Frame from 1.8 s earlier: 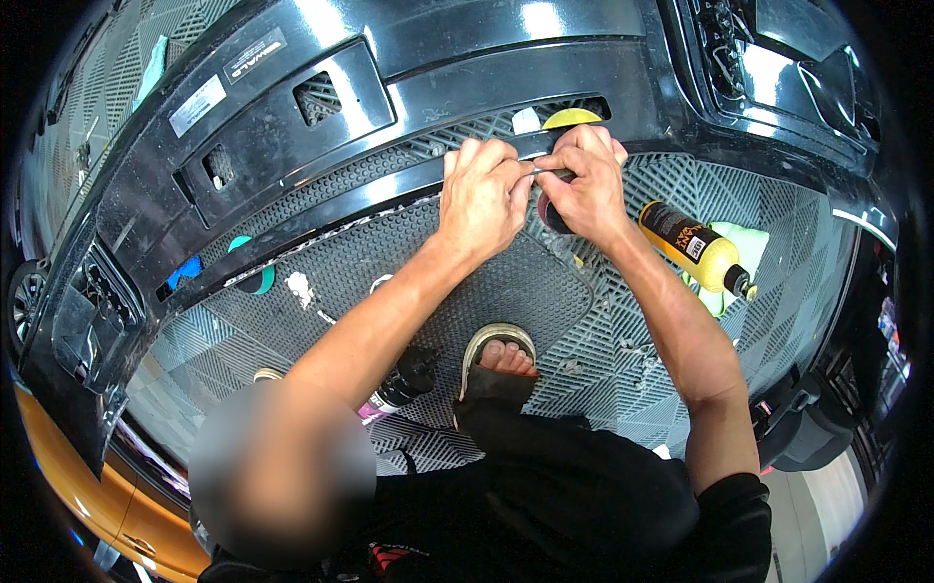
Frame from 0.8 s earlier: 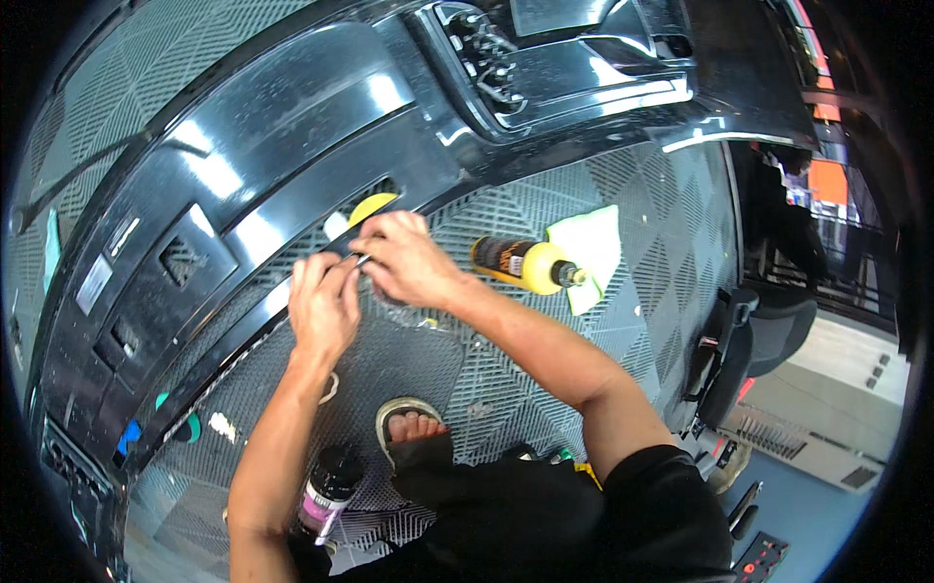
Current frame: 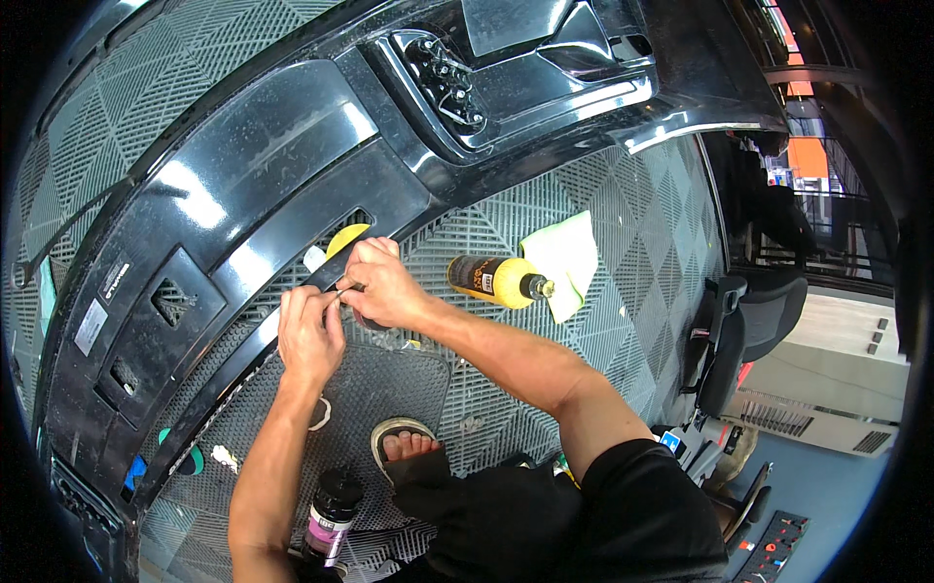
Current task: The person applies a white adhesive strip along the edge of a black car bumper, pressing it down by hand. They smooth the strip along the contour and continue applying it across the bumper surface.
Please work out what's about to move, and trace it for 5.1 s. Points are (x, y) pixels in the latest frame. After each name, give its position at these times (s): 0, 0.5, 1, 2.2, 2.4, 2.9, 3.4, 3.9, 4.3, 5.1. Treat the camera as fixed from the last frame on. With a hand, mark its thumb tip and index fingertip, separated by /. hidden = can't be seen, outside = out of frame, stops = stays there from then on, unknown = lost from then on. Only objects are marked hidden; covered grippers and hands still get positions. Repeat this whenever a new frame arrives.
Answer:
right hand: (344, 297)/(344, 289) (353, 289)/(338, 262) (354, 296)/(347, 287) (358, 298)/(356, 290) (357, 297)/(358, 291) (359, 299)/(362, 292) (352, 292)/(348, 285) (358, 298)/(355, 296) (354, 301)/(360, 297) (360, 296)/(375, 308)

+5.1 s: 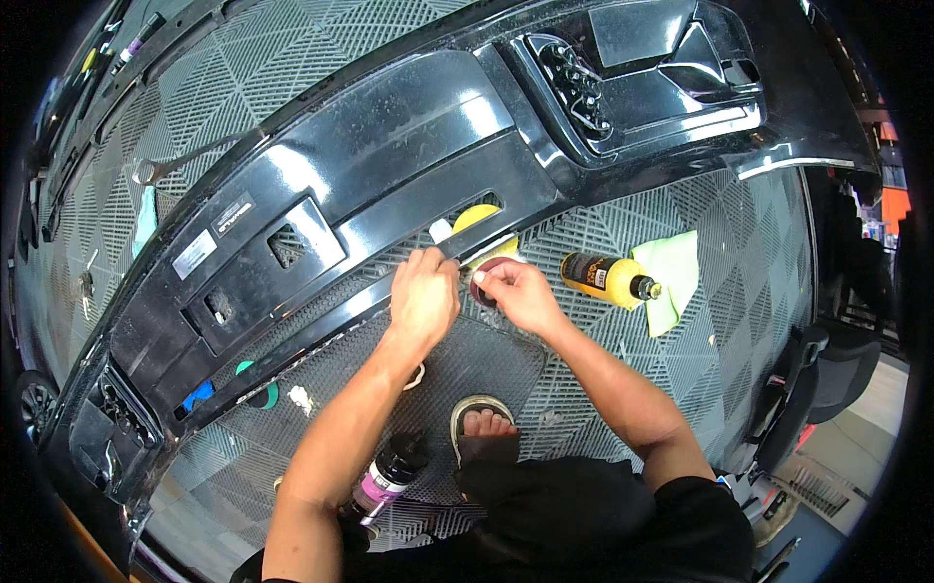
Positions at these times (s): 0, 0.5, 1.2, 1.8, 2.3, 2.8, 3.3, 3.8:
white adhesive strip: (470, 267) (461, 267) (482, 250) (477, 253) (472, 259) (470, 261) stops
right hand: (474, 272)/(485, 286) (462, 240)/(452, 276) (464, 241)/(460, 271) (469, 235)/(460, 275) (470, 240)/(460, 279) (473, 237)/(462, 279) (472, 236)/(461, 276) (455, 243)/(472, 272)

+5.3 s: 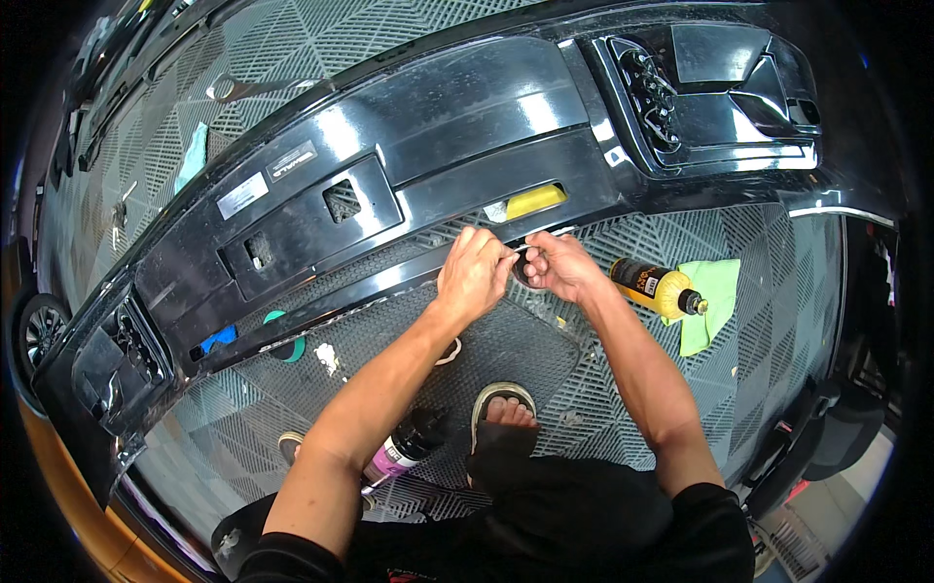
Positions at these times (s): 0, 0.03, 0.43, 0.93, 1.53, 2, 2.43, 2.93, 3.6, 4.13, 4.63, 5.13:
left hand: (512, 259)/(506, 256) (512, 259)/(507, 256) (507, 258)/(504, 247) (508, 255)/(506, 250) (510, 252)/(504, 250) (495, 239)/(489, 236) (464, 325)/(448, 320) (446, 320)/(436, 318) (479, 277)/(478, 255) (507, 258)/(507, 249) stops
right hand: (526, 230)/(529, 247) (527, 229)/(530, 247) (516, 229)/(524, 254) (518, 235)/(524, 253) (528, 216)/(521, 257) (520, 243)/(523, 258) (537, 240)/(535, 233) (507, 237)/(513, 250) (523, 232)/(515, 248) (529, 217)/(534, 254) (531, 227)/(531, 245) (528, 220)/(534, 246)

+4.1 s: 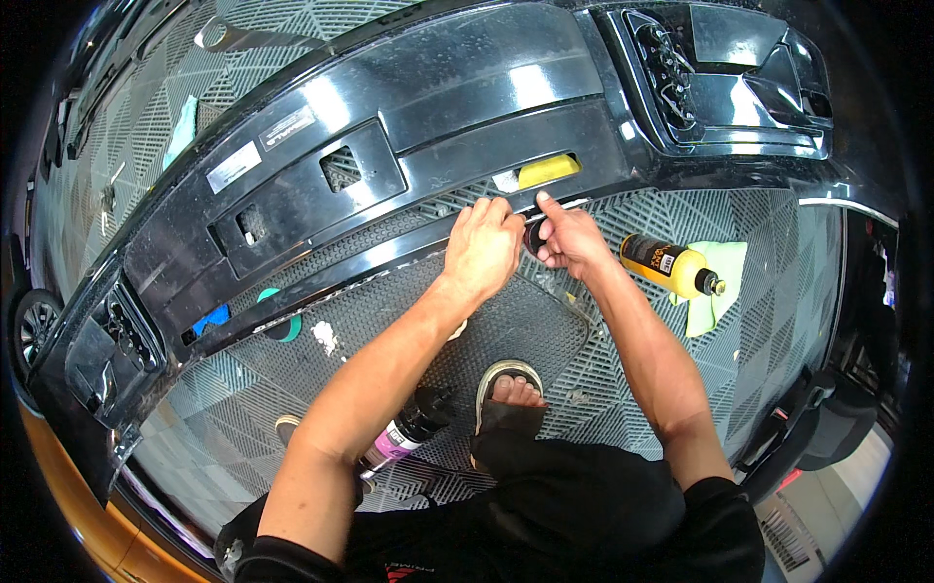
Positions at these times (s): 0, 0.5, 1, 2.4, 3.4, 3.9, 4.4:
white adhesive strip: (531, 220) (532, 220) (533, 219) (545, 215) (552, 215) stops
left hand: (516, 235)/(516, 225) (520, 232)/(518, 230) (522, 233)/(520, 228) (539, 227)/(539, 215) (547, 224)/(546, 215) stops
right hand: (539, 193)/(544, 231) (541, 203)/(540, 223) (538, 196)/(543, 223) (558, 220)/(552, 214) (561, 221)/(561, 213) stops

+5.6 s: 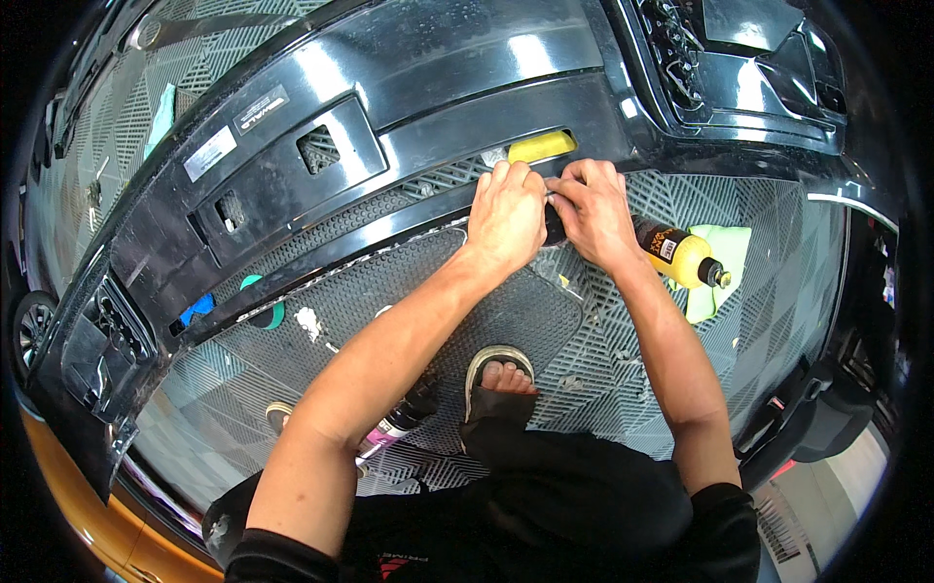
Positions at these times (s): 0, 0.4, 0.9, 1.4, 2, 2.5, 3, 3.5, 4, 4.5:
left hand: (538, 203)/(536, 192) (533, 205)/(532, 189) (532, 201)/(533, 197) (528, 201)/(526, 193) (527, 199)/(522, 194) (523, 191)/(516, 199) (528, 195)/(526, 187) (528, 202)/(521, 194) (514, 195)/(505, 189) (526, 198)/(524, 196)

